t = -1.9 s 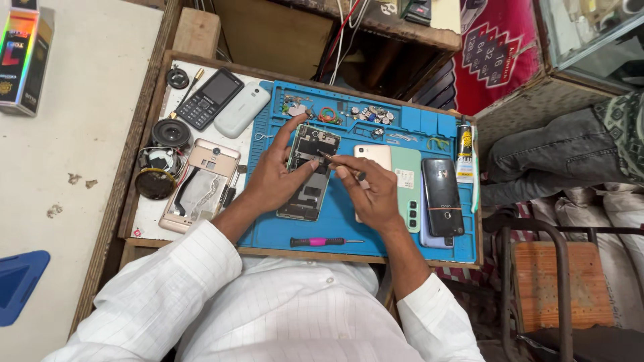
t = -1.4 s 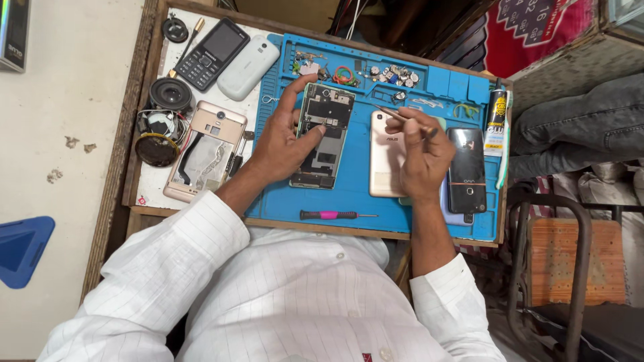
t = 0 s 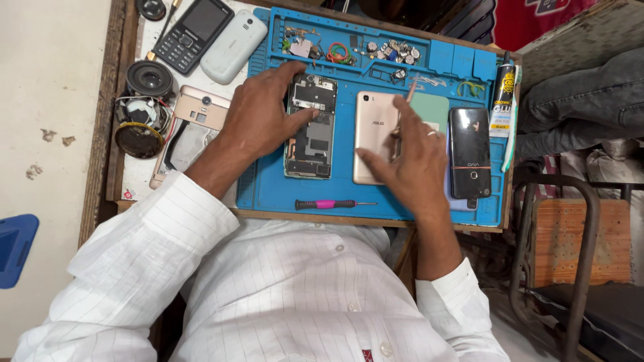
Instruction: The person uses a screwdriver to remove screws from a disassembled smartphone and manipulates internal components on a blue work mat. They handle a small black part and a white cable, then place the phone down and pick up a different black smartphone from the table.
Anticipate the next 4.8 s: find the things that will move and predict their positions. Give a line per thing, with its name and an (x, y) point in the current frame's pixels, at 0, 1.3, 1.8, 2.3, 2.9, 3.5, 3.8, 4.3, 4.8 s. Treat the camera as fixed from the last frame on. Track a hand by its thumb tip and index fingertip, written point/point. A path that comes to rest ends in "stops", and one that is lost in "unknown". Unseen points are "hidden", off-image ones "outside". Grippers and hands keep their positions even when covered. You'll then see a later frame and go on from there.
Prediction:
copper precision screwdriver: (404, 107) (470, 107) (456, 114) (435, 118) (441, 117) (442, 119) (443, 118) (442, 120) (379, 152)
left hand: (317, 113)/(304, 63) (344, 137)/(347, 113) (351, 182)/(374, 141) (366, 95)/(373, 78) (395, 90)/(385, 77) (377, 73)/(374, 65) (374, 72)/(374, 67) (358, 45)/(352, 34) (307, 112)/(300, 84)
right hand: (358, 154)/(398, 98) (442, 119)/(464, 96) (430, 131)/(448, 107) (414, 135)/(428, 113) (419, 131)/(433, 112) (419, 133)/(434, 113) (419, 133)/(433, 112) (429, 130)/(433, 113) (372, 163)/(365, 148)

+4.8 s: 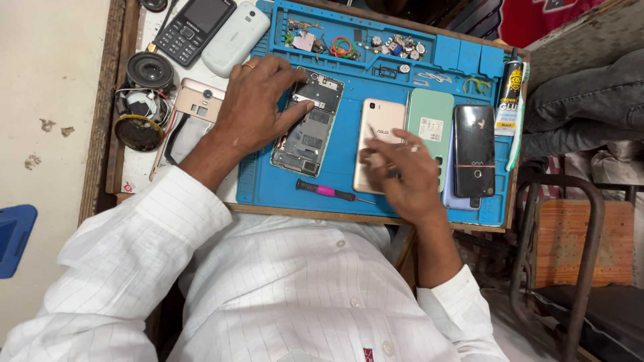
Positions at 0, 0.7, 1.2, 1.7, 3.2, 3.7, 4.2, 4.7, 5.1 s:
copper precision screwdriver: (381, 149) (352, 152) (352, 152) (353, 151) (359, 113) (364, 125) (362, 130) (366, 133) (363, 120)
small black phone part: hidden hidden hidden (308, 44) (338, 120) (343, 122) (338, 130) (340, 129) (344, 125)
left hand: (310, 107)/(302, 79) (310, 60)/(305, 39) (312, 51)/(316, 35) (315, 55)/(313, 46) (325, 113)/(330, 113) (330, 130)/(339, 116) (332, 138)/(341, 126) (331, 136)/(339, 121) (334, 129)/(337, 129)
right hand: (374, 160)/(368, 145) (343, 175)/(343, 159) (343, 175)/(342, 159) (343, 175)/(344, 158) (343, 130)/(345, 112) (352, 124)/(349, 125) (349, 131)/(346, 132) (355, 130)/(345, 129) (347, 137)/(351, 122)

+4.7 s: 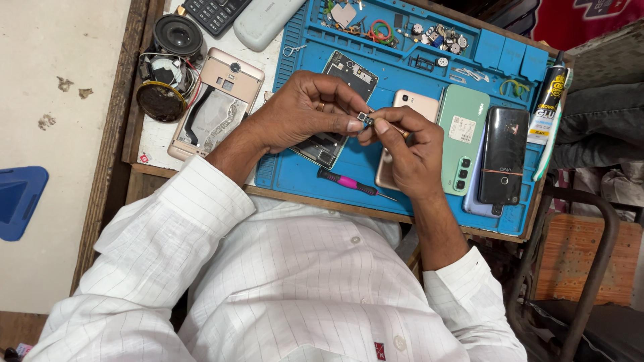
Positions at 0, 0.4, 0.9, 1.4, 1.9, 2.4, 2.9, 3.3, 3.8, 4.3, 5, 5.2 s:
copper precision screwdriver: (390, 126) (390, 112) (386, 116) (393, 109) (390, 115) (398, 123) (405, 134) (388, 128) (388, 127) (392, 129) (398, 129) (392, 128)
small black phone part: (364, 119) (369, 115) (368, 118) (367, 115) (366, 116) (345, 92) (351, 94) stops
left hand: (356, 125)/(364, 111) (359, 118)/(361, 119) (361, 122)/(363, 123) (359, 111)/(366, 111) (362, 114)/(371, 111) (335, 85)/(344, 81) (343, 88)/(358, 82) stops
right hand: (380, 122)/(368, 120) (370, 129)/(376, 113) (376, 123)/(374, 119) (371, 124)/(378, 116) (367, 128)/(375, 121) (392, 133)/(389, 112) (418, 150)/(399, 122) (389, 139)/(383, 114) (390, 137)/(384, 116) (393, 136)/(384, 117) (399, 133)/(394, 115) (393, 134)/(388, 116)

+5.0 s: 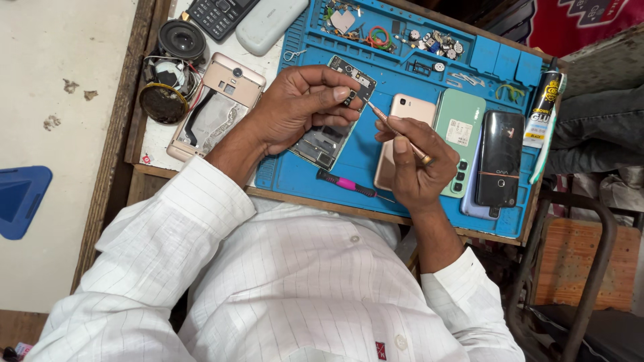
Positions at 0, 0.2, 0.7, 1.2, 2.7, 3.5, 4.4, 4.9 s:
copper precision screwdriver: (396, 132) (391, 131) (387, 132) (390, 127) stops
right hand: (398, 135)/(392, 118) (391, 136)/(386, 119) (383, 135)/(381, 121) (393, 131)/(384, 118) (387, 135)/(382, 120) (378, 134)/(374, 116) (382, 132)/(379, 113) (383, 135)/(378, 118)

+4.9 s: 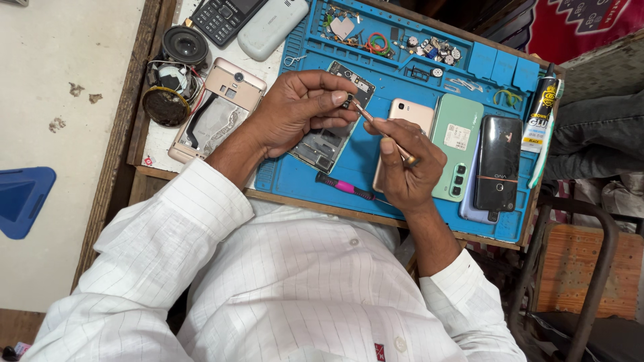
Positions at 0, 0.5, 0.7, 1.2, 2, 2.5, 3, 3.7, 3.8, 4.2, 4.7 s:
disassembled smartphone with green rim: (331, 117) (331, 117) (331, 117) (331, 117) (334, 117) (339, 113) (299, 61) (366, 83) (369, 88) (365, 90) (357, 95)
copper precision screwdriver: (384, 131) (403, 113) (399, 114) (403, 116) (460, 100) (453, 101) (396, 98) (410, 131) (407, 135) (401, 134) (392, 137)
small black phone part: (348, 102) (359, 123) (365, 131) (365, 131) (415, 107) (410, 110) (365, 116) hidden hidden hidden hidden
left hand: (340, 96)/(353, 90) (349, 122)/(347, 109) (356, 133)/(346, 119) (355, 129)/(351, 122) (347, 144)/(333, 68) (343, 140)/(348, 59) (306, 54)/(297, 18) (351, 74)/(354, 31) (355, 77)/(358, 36) (354, 97)/(344, 30) (350, 100)/(341, 41)
right hand: (382, 139)/(377, 122) (377, 133)/(386, 111) (369, 141)/(381, 114) (373, 139)/(385, 122) (418, 116)/(439, 99) (413, 117)/(431, 100) (368, 129)/(379, 106) (401, 127)/(391, 117) (391, 132)/(383, 123) (383, 136)/(379, 133) (372, 142)/(370, 136)

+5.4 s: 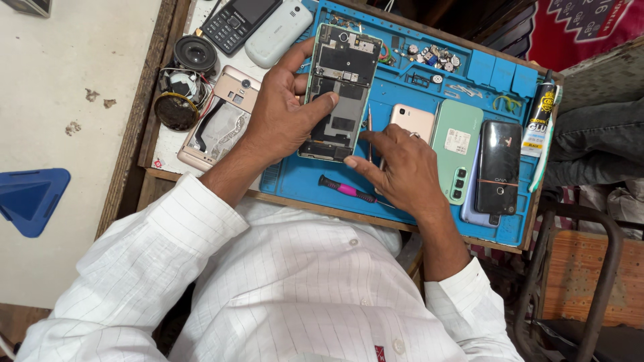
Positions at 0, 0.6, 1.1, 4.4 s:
disassembled smartphone with green rim: (339, 94) (359, 93) (363, 89) (283, 120)
copper precision screwdriver: (370, 136) hidden hidden (304, 132)
left hand: (333, 98)/(326, 39) (352, 100)/(339, 37) (350, 90)/(355, 55) (280, 96)/(270, 73)
right hand: (345, 165)/(365, 140) (369, 157)/(374, 114) (371, 153)/(373, 114) (380, 295)/(317, 267)

